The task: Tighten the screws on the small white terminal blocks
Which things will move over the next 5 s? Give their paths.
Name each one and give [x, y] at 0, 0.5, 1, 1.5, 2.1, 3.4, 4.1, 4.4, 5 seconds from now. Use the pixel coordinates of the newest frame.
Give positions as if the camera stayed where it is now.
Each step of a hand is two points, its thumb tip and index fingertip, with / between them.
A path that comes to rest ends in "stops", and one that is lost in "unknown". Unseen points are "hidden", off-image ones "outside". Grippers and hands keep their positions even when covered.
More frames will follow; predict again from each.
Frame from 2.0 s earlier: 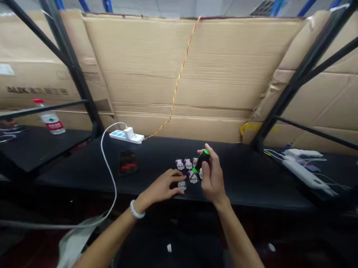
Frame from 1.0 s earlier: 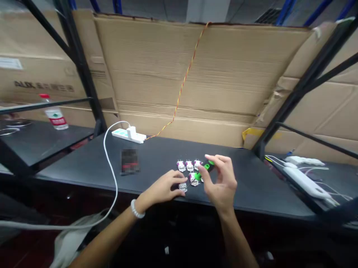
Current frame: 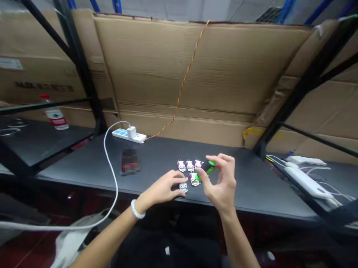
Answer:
right hand: [202, 168]/[205, 156] [205, 168]/[204, 153] [203, 168]/[204, 154] [205, 167]/[205, 154] [203, 168]/[208, 152] [206, 167]/[209, 150] [204, 167]/[208, 151] [205, 170]/[206, 152] [205, 169]/[207, 156]

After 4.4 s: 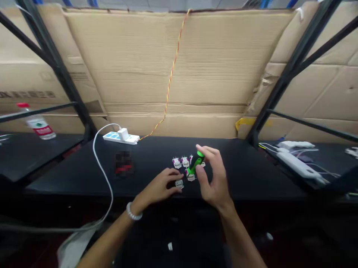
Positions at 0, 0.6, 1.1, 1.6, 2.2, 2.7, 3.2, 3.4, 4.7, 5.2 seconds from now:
green and black screwdriver: [194, 166] [195, 169] [197, 164] [198, 166] [198, 166] [198, 166] [197, 165] [202, 164] [214, 161] [208, 160]
left hand: [183, 191]/[186, 178] [183, 191]/[186, 178] [182, 191]/[186, 178] [182, 191]/[186, 178] [182, 191]/[186, 178] [182, 191]/[186, 178] [182, 190]/[186, 178] [181, 189]/[185, 183] [187, 169]/[183, 174] [172, 182]/[180, 175]
right hand: [197, 166]/[196, 147] [197, 165]/[197, 151] [201, 162]/[201, 143] [201, 163]/[200, 145] [200, 162]/[200, 146] [201, 163]/[202, 145] [202, 162]/[203, 144] [206, 161]/[209, 143] [219, 158]/[222, 140] [211, 156]/[217, 140]

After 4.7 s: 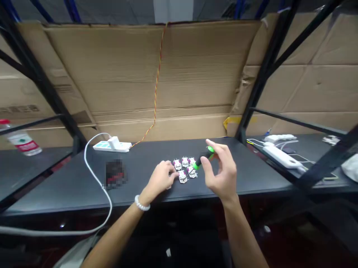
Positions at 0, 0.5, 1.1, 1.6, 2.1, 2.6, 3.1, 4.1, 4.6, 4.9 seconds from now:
green and black screwdriver: [200, 162] [196, 160] [180, 164] [178, 167] [168, 164] [164, 165] [167, 164] [164, 162] stops
left hand: [179, 172]/[176, 176] [165, 186]/[173, 178] [169, 191]/[175, 182] [168, 191]/[174, 184] [168, 191]/[172, 187] [167, 193]/[173, 185] [169, 195]/[174, 185] [168, 191]/[172, 188] stops
right hand: [204, 158]/[206, 141] [198, 156]/[202, 141] [181, 163]/[182, 148] [179, 166]/[177, 151] [171, 160]/[165, 148] [164, 161]/[157, 151] [165, 159]/[164, 147] [169, 154]/[162, 145] [163, 156]/[161, 147] [168, 156]/[164, 145]

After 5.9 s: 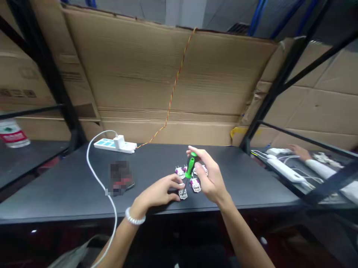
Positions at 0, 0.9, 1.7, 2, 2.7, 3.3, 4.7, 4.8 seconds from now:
green and black screwdriver: [190, 168] [191, 170] [194, 168] [195, 170] [195, 172] [195, 172] [199, 171] [202, 170]
right hand: [194, 163]/[187, 150] [190, 166]/[187, 153] [202, 166]/[198, 149] [196, 166]/[195, 152] [195, 167]/[194, 152] [194, 168]/[195, 153] [200, 167]/[200, 151] [203, 165]/[204, 151]

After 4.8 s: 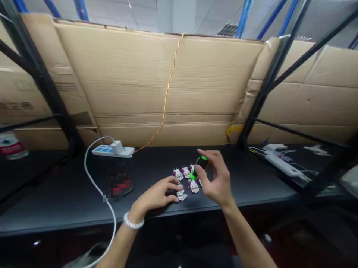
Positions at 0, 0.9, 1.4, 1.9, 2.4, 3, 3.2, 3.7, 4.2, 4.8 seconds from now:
green and black screwdriver: [196, 170] [215, 171] [219, 165] [217, 166] [216, 167] [216, 167] [216, 167] [224, 172] [200, 191] [198, 192]
left hand: [180, 201]/[186, 192] [187, 200]/[192, 194] [184, 201]/[189, 189] [184, 200]/[189, 190] [183, 200]/[189, 194] [191, 201]/[192, 202] [194, 202]/[194, 207] [183, 186]/[185, 188] [182, 185]/[184, 183] [183, 185]/[180, 182]
right hand: [197, 166]/[197, 152] [214, 163]/[220, 155] [227, 156]/[226, 149] [224, 155]/[221, 151] [222, 156]/[219, 152] [222, 156]/[219, 152] [222, 156]/[219, 152] [228, 157]/[223, 151] [187, 189]/[185, 189] [190, 186]/[185, 188]

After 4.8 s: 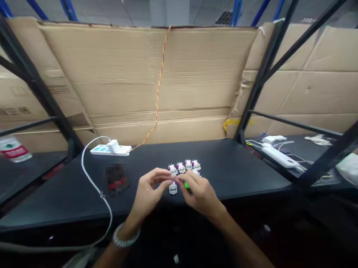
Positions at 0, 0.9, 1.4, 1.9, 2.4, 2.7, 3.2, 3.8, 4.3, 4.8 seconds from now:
green and black screwdriver: [187, 186] [186, 183] [206, 172] [220, 171] [208, 169] [194, 168] [189, 169] [175, 170] stops
left hand: [173, 180]/[171, 177] [172, 181]/[172, 185] [171, 188]/[172, 193] [170, 189]/[172, 193] [170, 190]/[173, 193] [171, 192]/[174, 193] stops
right hand: [179, 181]/[176, 182] [177, 184]/[176, 181] [204, 176]/[194, 168] [216, 177]/[208, 162] [206, 170]/[214, 152] [191, 168]/[199, 154] [187, 169]/[194, 155] [177, 169]/[174, 154] [175, 162]/[172, 151] [174, 164]/[173, 153]

